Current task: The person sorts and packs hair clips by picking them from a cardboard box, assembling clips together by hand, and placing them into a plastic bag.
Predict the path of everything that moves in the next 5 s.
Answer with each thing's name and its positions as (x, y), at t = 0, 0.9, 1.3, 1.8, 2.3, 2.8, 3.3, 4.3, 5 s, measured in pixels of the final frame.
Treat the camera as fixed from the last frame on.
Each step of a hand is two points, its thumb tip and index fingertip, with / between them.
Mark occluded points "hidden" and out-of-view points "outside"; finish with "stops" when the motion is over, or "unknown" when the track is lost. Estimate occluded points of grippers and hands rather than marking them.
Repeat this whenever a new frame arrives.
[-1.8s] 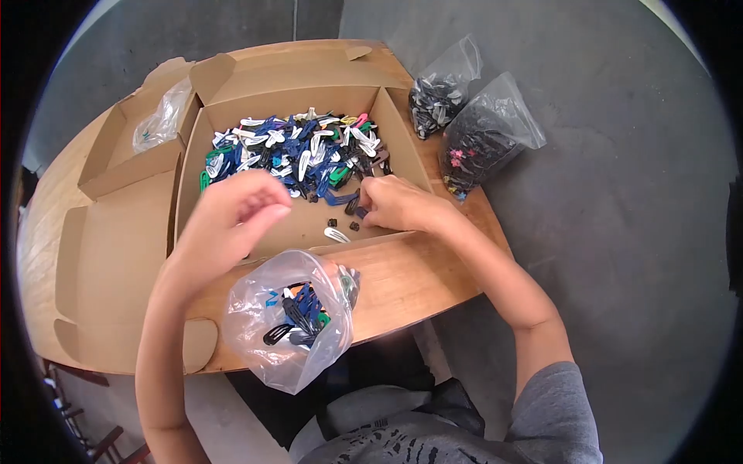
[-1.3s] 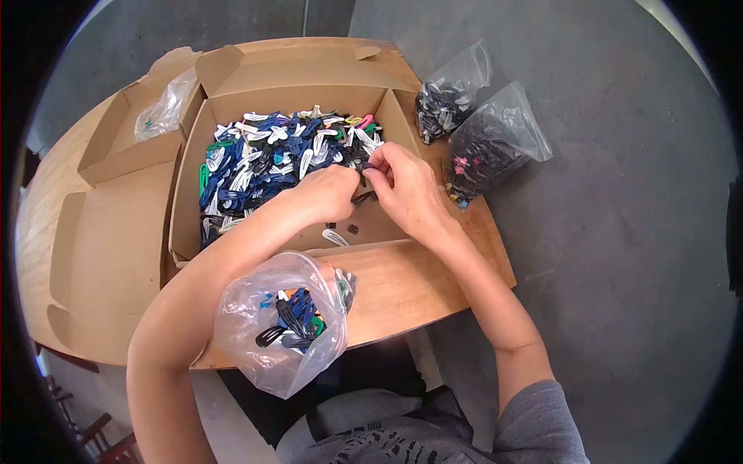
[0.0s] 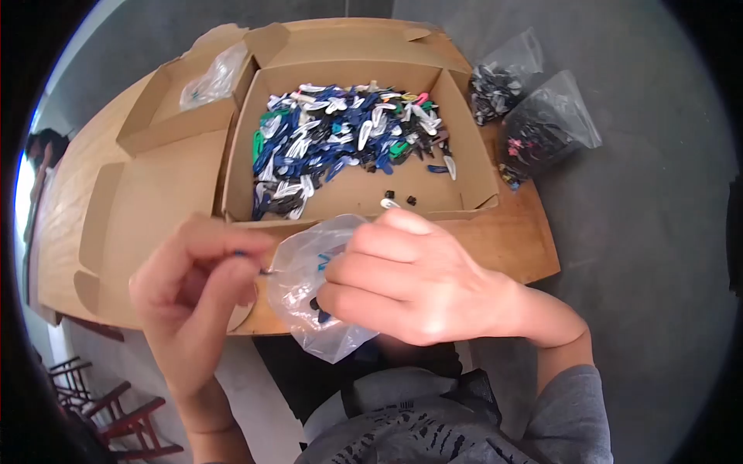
open clear plastic bag of clips: (319, 288) (357, 226) (329, 259) (358, 256) (338, 257) stops
left hand: (252, 272)/(256, 251) (290, 216)/(299, 200) (268, 214)/(284, 204) (342, 203)/(346, 178) (327, 143)/(333, 151) (326, 170)/(330, 171) (326, 173)/(328, 172) (325, 174)/(324, 175) (326, 180)/(326, 177)
right hand: (354, 310)/(344, 289) (416, 160)/(412, 127) (385, 334)/(392, 317) (451, 167)/(449, 163) (438, 174)/(430, 168) (442, 181)/(441, 175) (416, 108)/(420, 105) (442, 152)/(435, 151) (394, 118)/(391, 113)

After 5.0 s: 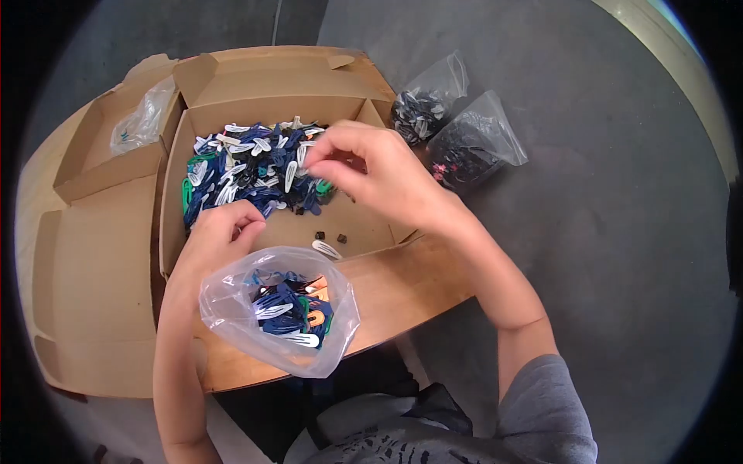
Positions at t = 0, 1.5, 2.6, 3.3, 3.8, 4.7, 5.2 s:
large green hair clip: (324, 186) (324, 186) (324, 186) (324, 186) (321, 195) (297, 250) (279, 298)
left hand: (257, 229)/(256, 225) (271, 242)/(268, 233) (306, 222)/(310, 209) (291, 202)/(293, 199) (271, 317)/(269, 299) (218, 209)/(224, 207) (272, 190)/(270, 185)
right hand: (321, 167)/(317, 161) (306, 258)/(298, 242) (350, 176)/(344, 166) (342, 195)/(333, 190) (338, 196)/(332, 187) (314, 308)/(301, 288) (317, 203)/(314, 193)

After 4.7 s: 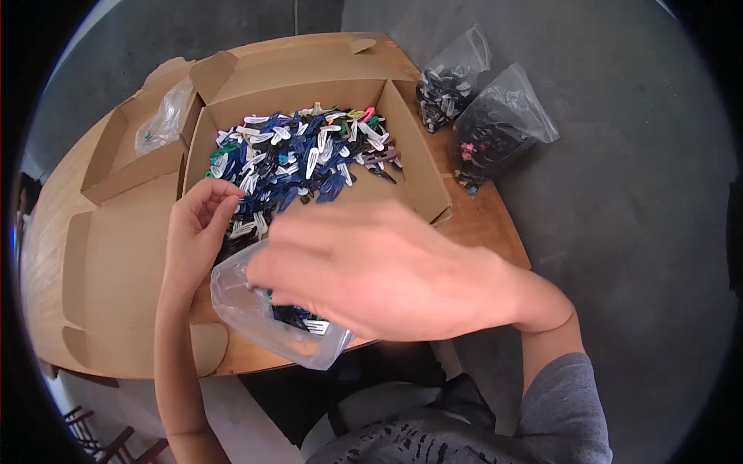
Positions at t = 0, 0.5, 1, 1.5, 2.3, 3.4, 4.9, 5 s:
large green hair clip: (315, 239) (293, 285) stops
white snap clip: hidden (312, 161) (322, 164) (265, 221) hidden (287, 297) hidden hidden
navy snap clip: hidden hidden hidden (334, 169) (264, 296) hidden hidden hidden
left hand: (233, 199)/(239, 197) (288, 178)/(286, 173) (310, 179)/(304, 170) (245, 244)/(238, 231) (260, 179)/(259, 187) (303, 185)/(303, 180) (251, 189)/(241, 172) (248, 192)/(240, 175)
right hand: (306, 297)/(289, 277) (339, 188)/(335, 178) (349, 186)/(348, 175) (337, 187)/(344, 174) (288, 317)/(281, 287) (370, 181)/(369, 181) (386, 173)/(387, 168) (391, 172)/(389, 173)

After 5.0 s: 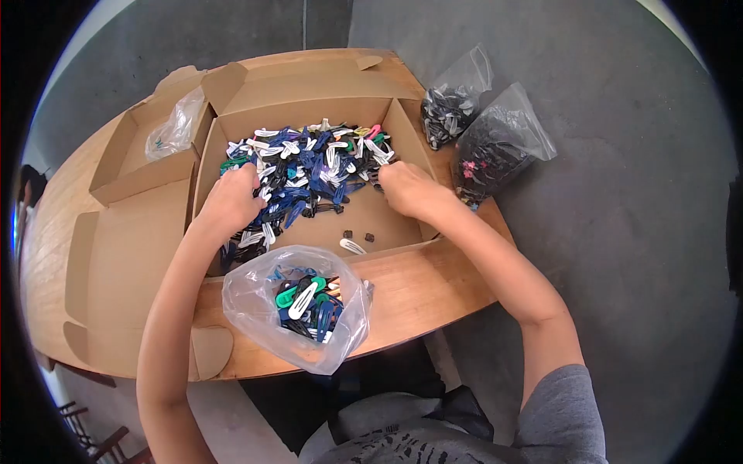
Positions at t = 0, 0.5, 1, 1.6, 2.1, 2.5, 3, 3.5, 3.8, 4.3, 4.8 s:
white snap clip: hidden (257, 205) (233, 216) (305, 298) stops
dark snap clip: hidden (364, 178) (327, 180) hidden hidden hidden hidden hidden hidden hidden hidden
blue snap clip: hidden hidden hidden hidden hidden hidden hidden hidden (350, 168) (293, 271) hidden
left hand: (257, 203)/(250, 186) (254, 211)/(248, 195) (230, 221)/(227, 221) (295, 185)/(293, 179) (318, 199)/(311, 173) (318, 201)/(316, 184) (276, 162)/(277, 151) (308, 196)/(309, 194) (317, 210)/(325, 193) (321, 242)/(322, 227) (306, 182)/(309, 178)
right hand: (395, 188)/(393, 190) (380, 178)/(377, 173) (340, 181)/(339, 173) (350, 197)/(345, 192) (356, 196)/(348, 184) (355, 196)/(344, 180) (348, 199)/(346, 182) (356, 194)/(357, 186) (356, 172)/(363, 168) (305, 263)/(315, 250) (322, 178)/(320, 158)

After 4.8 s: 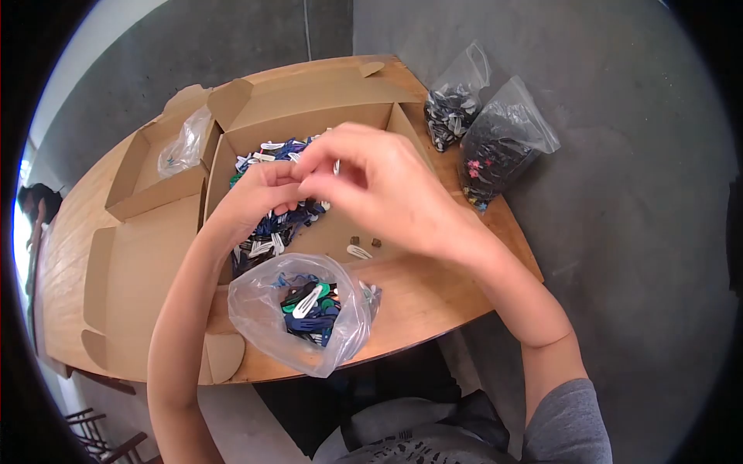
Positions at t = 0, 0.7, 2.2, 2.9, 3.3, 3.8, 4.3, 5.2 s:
dark blue snap clip: hidden (266, 244) (308, 320) (308, 320) (308, 320) (308, 320) (308, 320) hidden
large brown hair clip: hidden hidden hidden hidden (381, 183) (374, 193) (351, 204) (314, 321)
pale lilac snap clip: hidden hidden hidden hidden (339, 200) (333, 188) (301, 161) hidden
left hand: (305, 191)/(310, 188) (252, 252)/(256, 235) (296, 191)/(297, 196) (320, 203)/(327, 186) (335, 212)/(337, 196) (337, 196)/(337, 183) (297, 139)/(312, 146) (309, 186)/(309, 189)
right hand: (312, 187)/(310, 168) (324, 168)/(318, 174) (383, 181)/(378, 166) (372, 214)/(377, 201) (401, 183)/(400, 175) (382, 187)/(375, 183) (375, 200)/(364, 186) (349, 206)/(348, 196)

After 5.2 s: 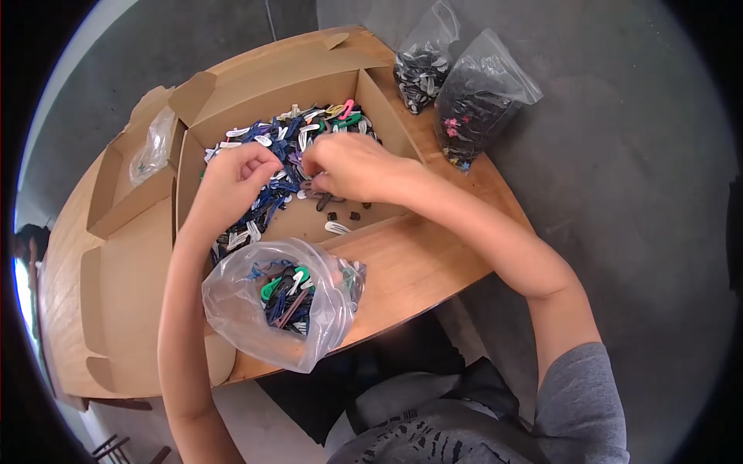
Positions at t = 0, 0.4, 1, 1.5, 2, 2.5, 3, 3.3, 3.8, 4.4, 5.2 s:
large brown hair clip: hidden (329, 192) (303, 162) (304, 148) (293, 289) stops
large black hair clip: hidden hidden (299, 180) (229, 279) (281, 286) hidden hidden hidden hidden hidden hidden
large brown hair clip: hidden hidden (340, 194) (340, 194) (340, 194) (339, 188) (272, 325) (281, 317) stops
white snap clip: hidden (315, 189) (315, 189) (315, 189) (315, 189) (318, 186) (276, 173) (241, 163) (277, 281) stops
pale lilac snap clip: hidden hidden hidden hidden hidden hidden hidden hidden (339, 183) (330, 183) (238, 174)
white snap clip: hidden hidden hidden hidden hidden hidden hidden hidden (350, 185) (350, 185) (303, 159)
left hand: (274, 167)/(275, 170) (284, 182)/(285, 183) (297, 176)/(296, 168) (201, 271)/(204, 258) (224, 189)/(228, 191) (309, 196)/(309, 183) (322, 189)/(325, 164) (235, 172)/(228, 164) (236, 178)/(240, 169) (326, 192)/(334, 179) (252, 187)/(240, 183)
right hand: (319, 182)/(317, 171) (347, 198)/(353, 187) (306, 180)/(315, 176) (303, 159)/(312, 162) (302, 176)/(302, 162) (358, 195)/(365, 184) (258, 270)/(256, 254) (358, 167)/(349, 164) (377, 175)/(370, 173) (264, 283)/(258, 269) (319, 161)/(326, 155)

